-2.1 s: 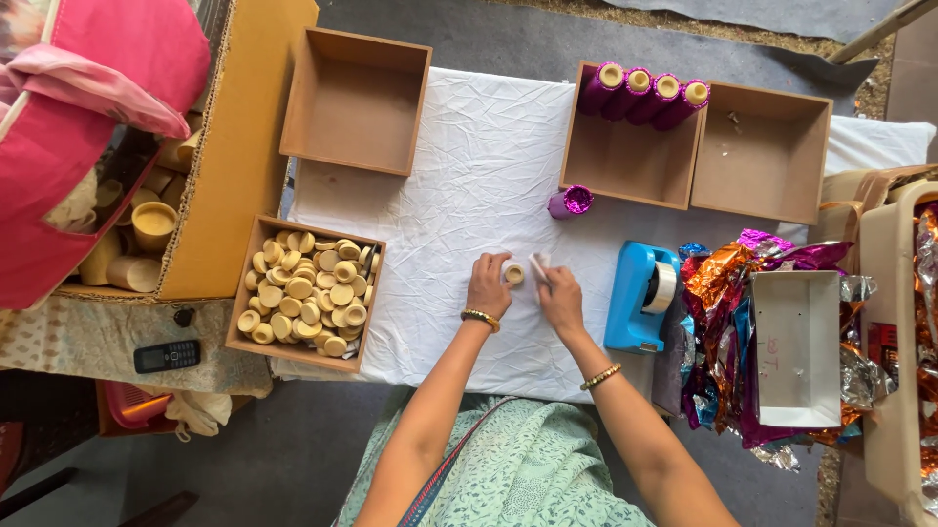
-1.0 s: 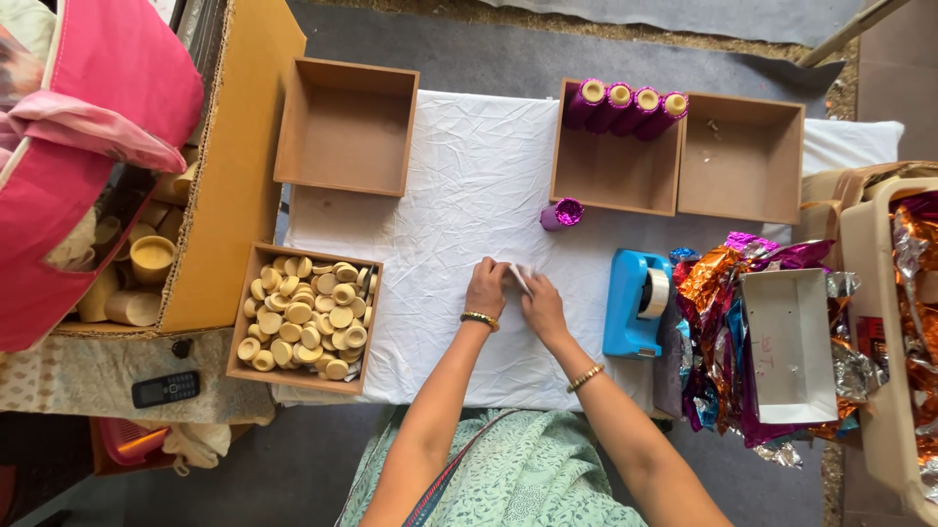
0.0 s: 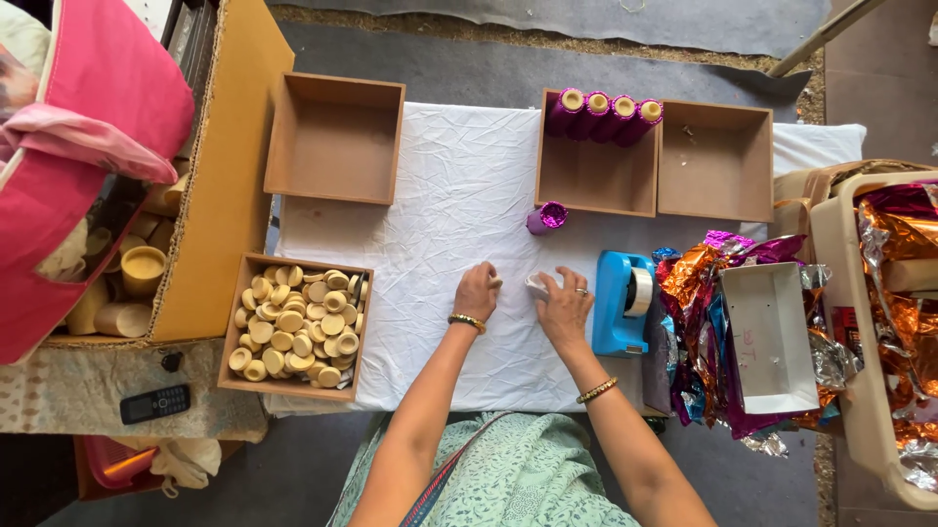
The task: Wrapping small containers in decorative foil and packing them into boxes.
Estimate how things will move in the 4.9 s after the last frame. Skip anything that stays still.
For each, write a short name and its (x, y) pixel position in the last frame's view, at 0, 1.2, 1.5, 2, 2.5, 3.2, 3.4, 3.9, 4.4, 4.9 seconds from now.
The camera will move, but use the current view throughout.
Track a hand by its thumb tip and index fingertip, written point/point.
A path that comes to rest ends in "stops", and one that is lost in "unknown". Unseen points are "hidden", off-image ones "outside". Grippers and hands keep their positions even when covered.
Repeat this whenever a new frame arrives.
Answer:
purple foil-wrapped container: (547, 218) (547, 218) (547, 218) (547, 218) (547, 218) (544, 216) (545, 215) (547, 228) (547, 225) (581, 152)
round beige cap: (494, 281) (552, 212) (548, 211) (549, 211) (550, 211) (552, 211) (551, 210) (550, 227) (556, 229) (589, 145)
right hand: (540, 302)/(540, 271) (546, 220)/(550, 201) (546, 220)/(548, 202) (551, 209)/(547, 207) (555, 212)/(551, 201) (534, 231)/(570, 190) (526, 228)/(558, 202) (532, 233)/(554, 212) (537, 236)/(555, 211) (567, 161)/(590, 135)

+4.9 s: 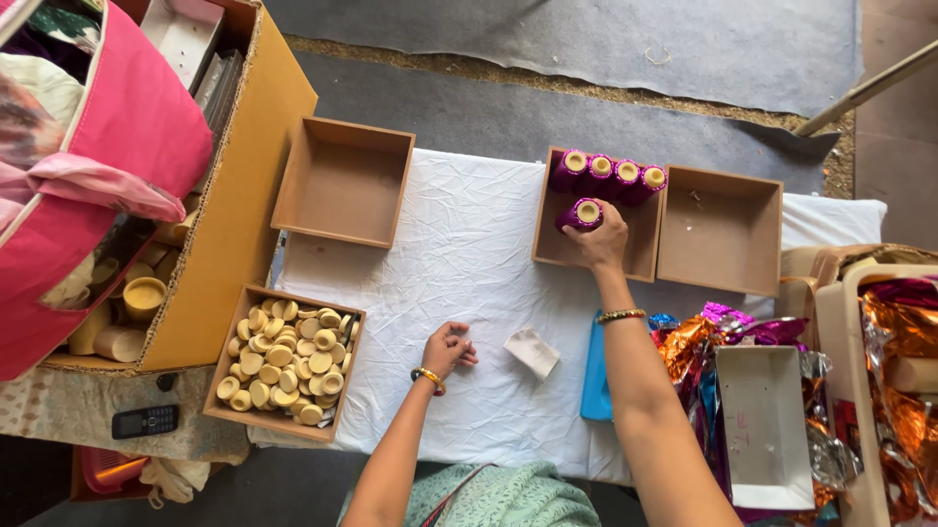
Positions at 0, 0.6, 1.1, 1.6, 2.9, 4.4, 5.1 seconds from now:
purple foil-wrapped container: (580, 217) (579, 194) stops
round beige cap: (588, 212) (583, 188) stops
small white wiping cloth: (532, 353) (532, 353) (532, 353) (532, 353) (532, 353) (540, 331) (542, 333)
plain beige cylindrical container: (144, 297) (144, 297) (144, 297) (144, 297) (144, 297) (144, 297) (163, 281)
left hand: (468, 340)/(468, 328) (474, 341)/(473, 329) (476, 341)/(475, 329) (475, 342)/(474, 330) (475, 352)/(478, 342) (452, 402)/(458, 382) (141, 311)/(141, 292)
right hand: (564, 225)/(589, 202) (560, 206)/(589, 183) (563, 201)/(597, 183) (580, 211)/(604, 198) (656, 500)/(664, 505) (551, 356)/(539, 329) (550, 358)/(540, 331)

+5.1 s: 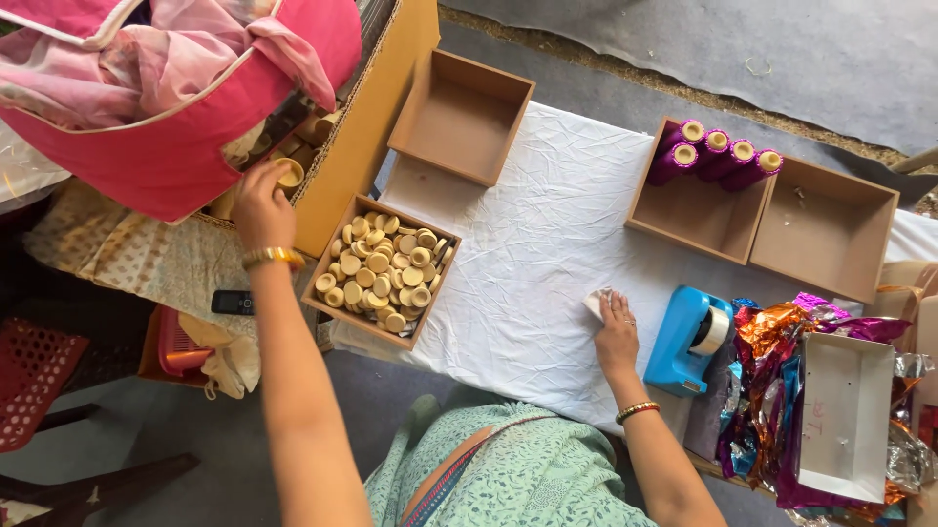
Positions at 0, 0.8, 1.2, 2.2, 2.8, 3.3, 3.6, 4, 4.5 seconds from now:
small white wiping cloth: (599, 303) (591, 306) (593, 307) (553, 271) (563, 274) (562, 285) (551, 297) (584, 284) (542, 316)
plain beige cylindrical container: (286, 176) (271, 186) (543, 266) (541, 294) (550, 301) (552, 304) (567, 299) (564, 302) (572, 309)
left hand: (281, 185)/(285, 168) (296, 198)/(261, 183) (542, 275)/(523, 266) (544, 308)/(531, 288) (556, 317)/(546, 291) (552, 318)/(546, 290) (555, 315)/(543, 286) (557, 316)/(549, 288) (559, 324)/(547, 294)
right hand: (610, 321)/(605, 294) (609, 326)/(603, 296) (609, 324)/(604, 298) (566, 283)/(559, 259) (570, 283)/(566, 261) (568, 299)/(559, 278) (560, 307)/(557, 284) (583, 293)/(578, 270) (558, 322)/(549, 297)

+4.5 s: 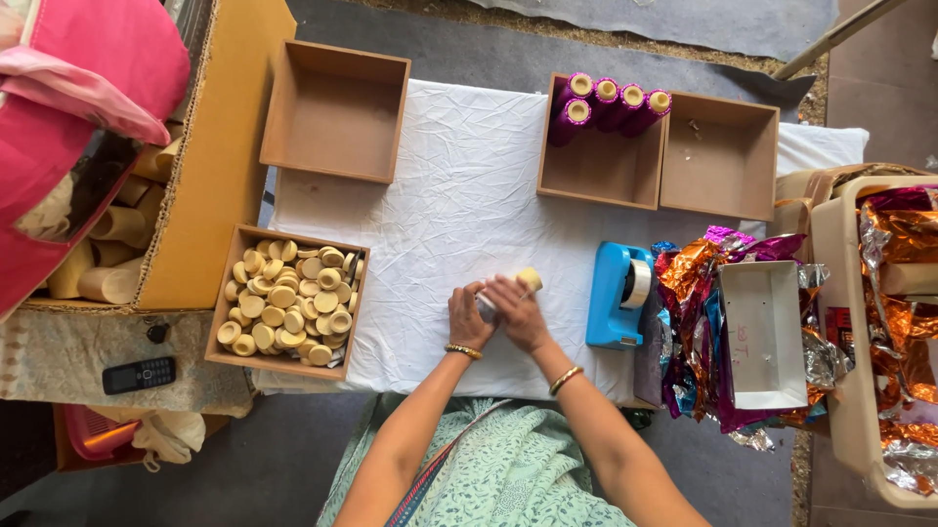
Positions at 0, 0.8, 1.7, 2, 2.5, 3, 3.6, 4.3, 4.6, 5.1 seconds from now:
small white wiping cloth: (485, 305) (492, 259) (500, 258) (490, 280) (499, 267) (485, 265) (494, 266) (477, 284) (499, 264) (496, 278)
plain beige cylindrical container: (513, 290) (489, 281) (496, 277) (510, 274) (495, 291) (485, 279) (491, 290) (506, 278) (485, 286) (488, 293)
left hand: (502, 311)/(483, 285) (499, 291)/(479, 253) (497, 294)/(485, 256) (493, 304)/(478, 260) (505, 306)/(481, 261) (489, 291)/(466, 249) (497, 308)/(474, 260) (478, 297)/(472, 258) (492, 299)/(464, 256) (495, 309)/(468, 258)
right hand: (501, 310)/(486, 288) (494, 271)/(487, 254) (509, 269)/(499, 248) (488, 297)/(481, 278) (503, 286)/(494, 267) (490, 274)/(482, 254) (501, 277)/(494, 257) (482, 295)/(477, 280) (496, 287)/(489, 264) (504, 294)/(486, 275)

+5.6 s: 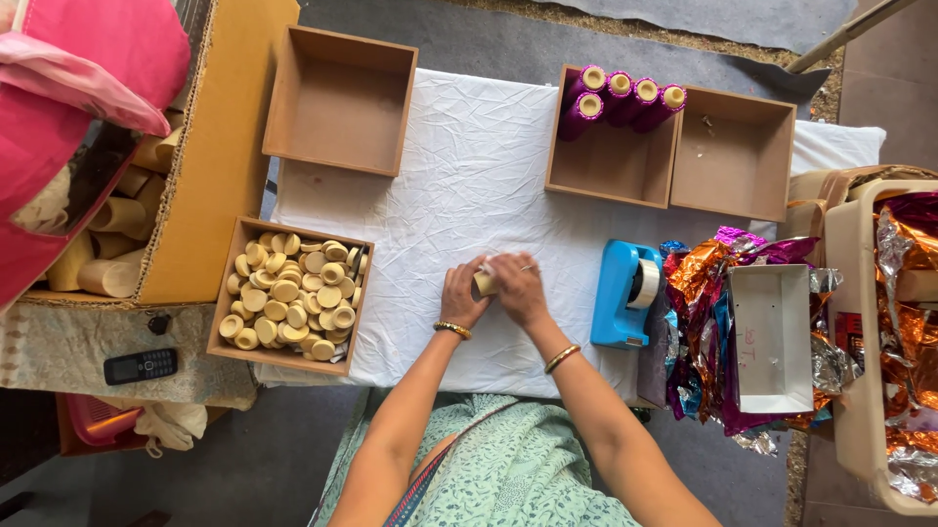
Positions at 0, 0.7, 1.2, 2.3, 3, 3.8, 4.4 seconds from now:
small white wiping cloth: (488, 269) (537, 281) (470, 277) (515, 273) (492, 299) (483, 296) (494, 294)
left hand: (492, 297)/(484, 256) (493, 299)/(490, 270) (463, 300)/(464, 280) (507, 289)/(507, 265) (481, 305)/(489, 294) (489, 307)/(481, 299) (506, 301)/(491, 292)
right hand: (496, 282)/(489, 263) (542, 283)/(541, 273) (500, 286)/(501, 264) (498, 282)/(510, 260) (483, 298)/(488, 278) stops

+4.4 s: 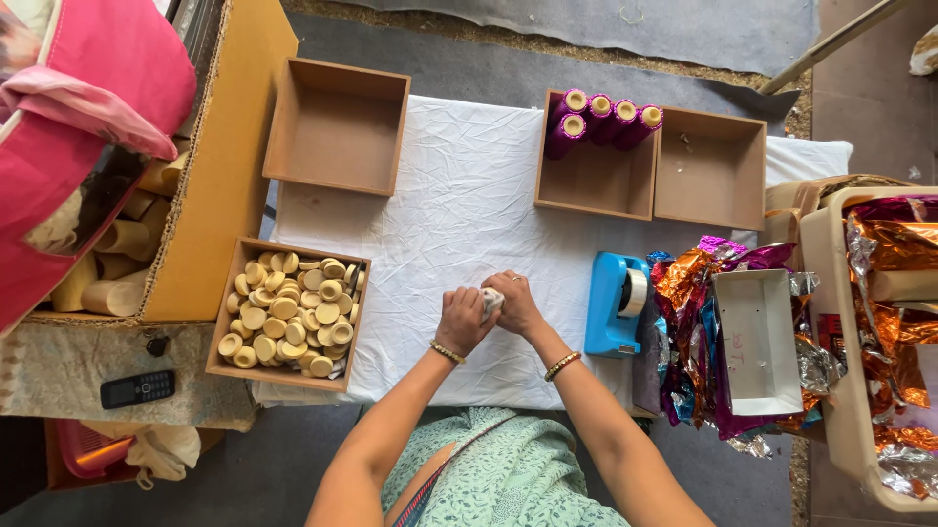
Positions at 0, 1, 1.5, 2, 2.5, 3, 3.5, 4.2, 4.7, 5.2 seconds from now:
small white wiping cloth: (490, 302) (499, 298) (497, 293) (486, 296) (488, 290) (482, 288) (473, 275) (471, 286) (474, 289) (483, 288)
plain beige cylindrical container: hidden (505, 295) (506, 293) (501, 295) (503, 290) (497, 290) (518, 283) (524, 276) stops
left hand: (501, 308)/(486, 300) (510, 307)/(495, 303) (514, 302)/(495, 306) (502, 297)/(492, 306) (510, 293)/(499, 303) (506, 289)/(499, 298) (475, 291)/(476, 284) (475, 288)/(473, 278) (442, 290)/(441, 284) (475, 287)/(453, 286)
right hand: (481, 303)/(484, 290) (491, 299)/(496, 284) (495, 290)/(500, 281) (492, 296)/(497, 285) (493, 293)/(498, 280) (491, 291)/(496, 278) (506, 294)/(508, 278) (518, 302)/(534, 266) (486, 320)/(479, 305) (514, 287)/(529, 275)

